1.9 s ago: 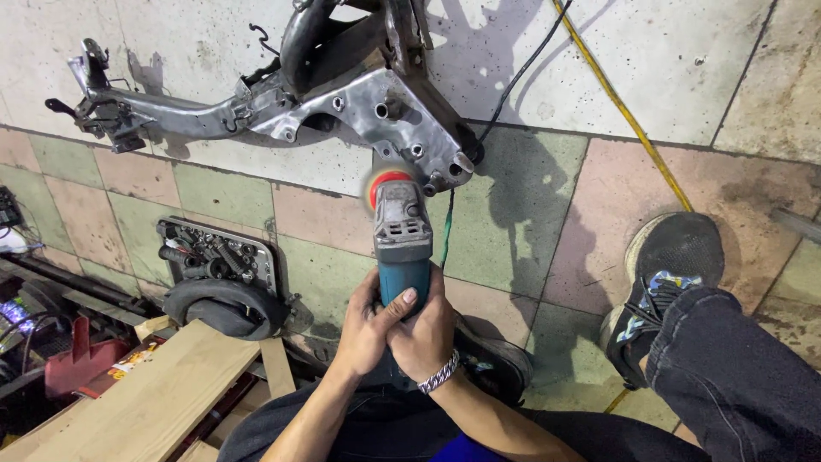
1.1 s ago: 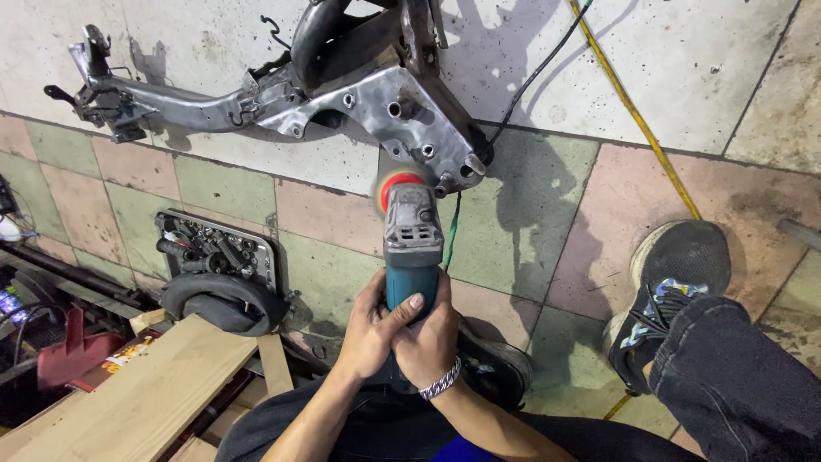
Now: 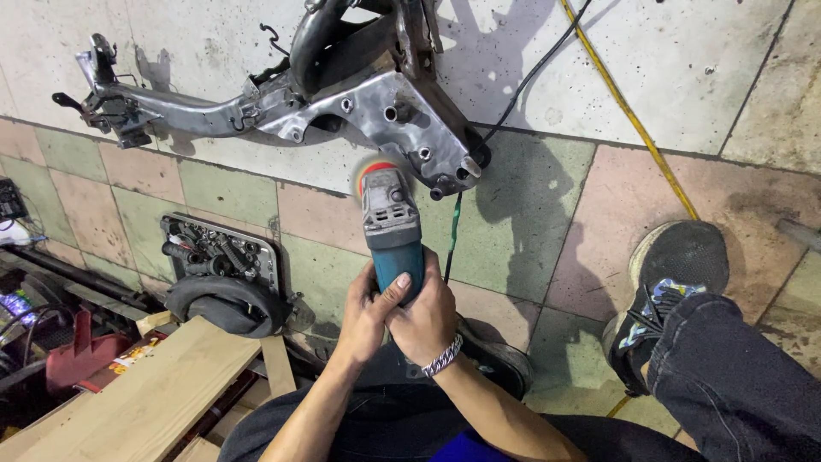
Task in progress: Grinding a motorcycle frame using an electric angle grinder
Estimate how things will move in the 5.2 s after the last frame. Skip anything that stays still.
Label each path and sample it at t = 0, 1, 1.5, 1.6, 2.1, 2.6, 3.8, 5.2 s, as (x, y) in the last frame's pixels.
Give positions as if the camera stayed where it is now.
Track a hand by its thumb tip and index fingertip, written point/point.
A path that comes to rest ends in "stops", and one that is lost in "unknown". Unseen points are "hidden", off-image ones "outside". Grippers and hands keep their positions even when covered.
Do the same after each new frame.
right hand: (384, 294)/(414, 256) (384, 291)/(415, 250) (385, 290)/(416, 250) (385, 293)/(415, 251) (386, 293)/(416, 251) (386, 289)/(417, 252) (387, 283)/(415, 242) (386, 275)/(411, 239)

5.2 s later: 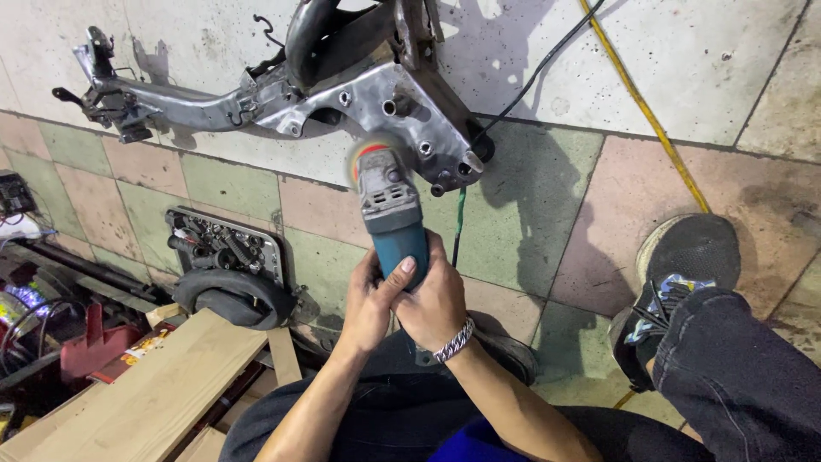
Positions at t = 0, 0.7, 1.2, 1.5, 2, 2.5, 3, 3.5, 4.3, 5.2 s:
teal angle grinder with red wire brush: (393, 219) (391, 218) (389, 218) (389, 214) (386, 209) (384, 212) (388, 219) (403, 223) (409, 218) (539, 303)
left hand: (414, 260)/(411, 251) (410, 260)/(410, 252) (407, 260)/(408, 250) (408, 256)/(408, 244) (406, 249)/(405, 241) (403, 254)/(403, 247) (404, 263)/(405, 256) (420, 268)/(421, 265) (425, 260)/(417, 241) (574, 359)/(585, 325)
right hand: (386, 275)/(412, 238) (388, 273)/(411, 235) (385, 272)/(407, 239) (389, 268)/(407, 232) (399, 265)/(409, 225) (398, 260)/(408, 225) (394, 271)/(412, 232) (413, 279)/(428, 242) (393, 272)/(419, 234) (569, 394)/(592, 306)

